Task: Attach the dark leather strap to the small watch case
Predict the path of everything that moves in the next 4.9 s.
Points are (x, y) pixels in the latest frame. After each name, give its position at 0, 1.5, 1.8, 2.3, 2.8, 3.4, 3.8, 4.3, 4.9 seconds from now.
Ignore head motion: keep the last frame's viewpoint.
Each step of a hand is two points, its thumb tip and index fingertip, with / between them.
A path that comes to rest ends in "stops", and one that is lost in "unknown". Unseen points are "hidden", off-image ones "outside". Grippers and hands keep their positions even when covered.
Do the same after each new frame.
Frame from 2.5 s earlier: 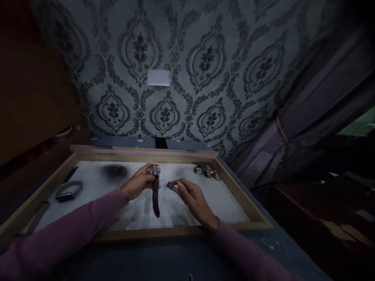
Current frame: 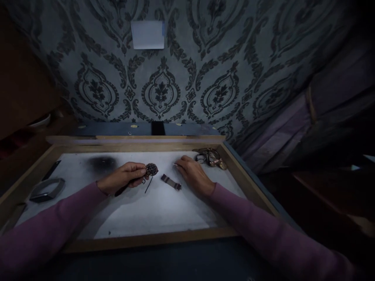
small round watch with one long strap: (151, 169) (153, 176) (152, 174) (150, 170) (144, 167) (138, 168) (140, 163) (149, 168) (149, 178)
short dark leather strap with buckle: (171, 182) (171, 181) (171, 181) (166, 181) (160, 183) (161, 179) (161, 179) (160, 183) (158, 180)
left hand: (149, 170)/(147, 179) (152, 177)/(148, 184) (152, 175)/(147, 182) (151, 172)/(148, 178) (148, 168)/(147, 161) (146, 174)/(148, 168) (150, 187)/(150, 169) (160, 188)/(158, 180) (157, 182)/(155, 183)
right hand: (178, 166)/(175, 170) (178, 185)/(173, 177) (178, 185)/(170, 178) (167, 184)/(166, 176) (161, 184)/(160, 182) (161, 177)/(162, 177) (163, 176)/(165, 178) (160, 173)/(162, 181) (161, 178)/(156, 177)

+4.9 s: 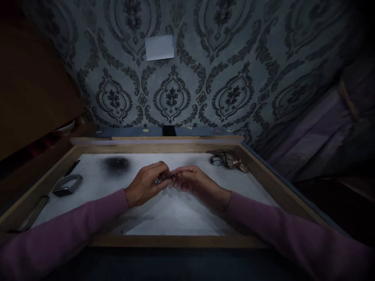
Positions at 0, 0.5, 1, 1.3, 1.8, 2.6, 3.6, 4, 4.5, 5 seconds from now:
small round watch with one long strap: (162, 176) (159, 172) (160, 172) (159, 172) (158, 172) (157, 172) (155, 170) (156, 168) (157, 177) (159, 171)
left hand: (171, 179)/(168, 181) (170, 177)/(168, 179) (174, 176)/(170, 176) (171, 172)/(169, 178) (171, 172)/(166, 181) (171, 172)/(167, 179) (169, 169)/(164, 179) (164, 171)/(165, 171) (164, 179)/(167, 180) (168, 175)/(170, 177)
right hand: (175, 175)/(169, 175) (171, 178)/(170, 175) (171, 176)/(177, 179) (172, 176)/(176, 178) (172, 177)/(174, 177) (173, 174)/(169, 171) (175, 174)/(168, 169) (176, 173)/(171, 173) (179, 172)/(172, 171) (174, 177)/(174, 177)

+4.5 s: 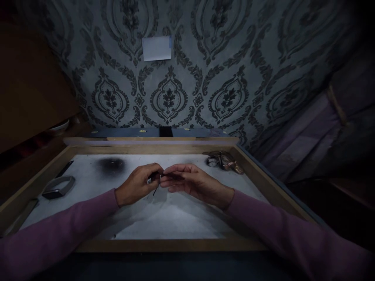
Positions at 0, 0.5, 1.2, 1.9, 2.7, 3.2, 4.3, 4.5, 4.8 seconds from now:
small round watch with one long strap: (152, 178) (154, 172) (152, 172) (154, 169) (156, 173) (159, 178) (166, 179) stops
short dark leather strap with buckle: (171, 176) (169, 176) (171, 185) (180, 167) (176, 172) (175, 179) (180, 177) stops
left hand: (159, 180)/(162, 181) (163, 176)/(165, 178) (166, 174)/(163, 179) (159, 176)/(159, 164) (156, 167)/(157, 176) (165, 171)/(162, 185) (170, 176)/(165, 187) stops
right hand: (174, 173)/(167, 172) (169, 178)/(169, 178) (165, 180)/(172, 186) (174, 163)/(172, 160) (170, 169)/(170, 167) (168, 174)/(167, 173) (178, 174)/(173, 176) (177, 175)/(174, 179) (175, 174)/(174, 179)

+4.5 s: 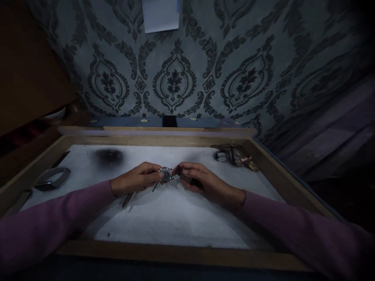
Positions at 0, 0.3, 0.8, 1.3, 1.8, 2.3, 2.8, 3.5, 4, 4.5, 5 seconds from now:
short dark leather strap with buckle: (183, 174) (181, 175) (180, 177) (179, 179) (179, 179) (178, 178) (178, 179) (178, 180) (178, 178) (177, 180) (177, 182)
left hand: (169, 173)/(164, 184) (169, 173)/(163, 184) (169, 182)/(165, 185) (169, 186)/(163, 186) (167, 186)/(160, 186) (167, 186)/(161, 186) (167, 186)/(161, 185) (168, 185)/(161, 186) (171, 178)/(165, 185) (174, 181)/(169, 184) (175, 183)/(169, 187)
right hand: (180, 172)/(175, 175) (177, 170)/(176, 176) (176, 173)/(173, 179) (176, 175)/(173, 180) (176, 175)/(173, 180) (175, 176)/(172, 180) (175, 176)/(172, 181) (175, 177)/(170, 182) (177, 177)/(176, 183) (175, 181)/(173, 187) (175, 182)/(175, 187)

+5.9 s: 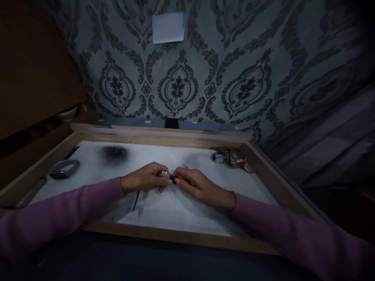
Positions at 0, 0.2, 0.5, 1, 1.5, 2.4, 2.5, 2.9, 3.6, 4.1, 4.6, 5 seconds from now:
short dark leather strap with buckle: (175, 180) (175, 182) (175, 184) (174, 186) (181, 190) (181, 188) (180, 187) (180, 186) (176, 184) stops
small thin metal pin tool: (185, 166) (185, 166) (185, 166) (185, 166) (187, 166) (175, 169) (176, 168) (171, 165) (171, 177) stops
left hand: (179, 182)/(165, 187) (176, 183)/(166, 187) (173, 185)/(165, 190) (173, 187)/(165, 192) (172, 188)/(165, 192) (172, 186)/(164, 190) stops
right hand: (174, 180)/(174, 184) (173, 180)/(171, 177) (171, 183)/(164, 168) (170, 186)/(163, 171) (190, 167)/(192, 167) (178, 170)/(172, 168) (178, 170)/(171, 167) (175, 169)/(176, 174) (177, 177)/(179, 187) (172, 179)/(173, 188) (175, 180)/(178, 191) (177, 181)/(183, 194)

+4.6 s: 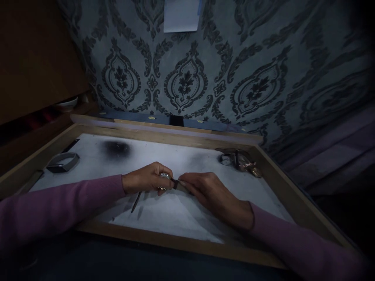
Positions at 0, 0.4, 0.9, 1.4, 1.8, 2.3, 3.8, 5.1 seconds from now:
right hand: (181, 181)/(184, 194) (183, 183)/(189, 197) (183, 182)/(184, 193) (182, 182)/(182, 192) (186, 182)/(190, 196) (197, 188)/(189, 196) (201, 189)/(192, 195) (189, 184)/(191, 194)

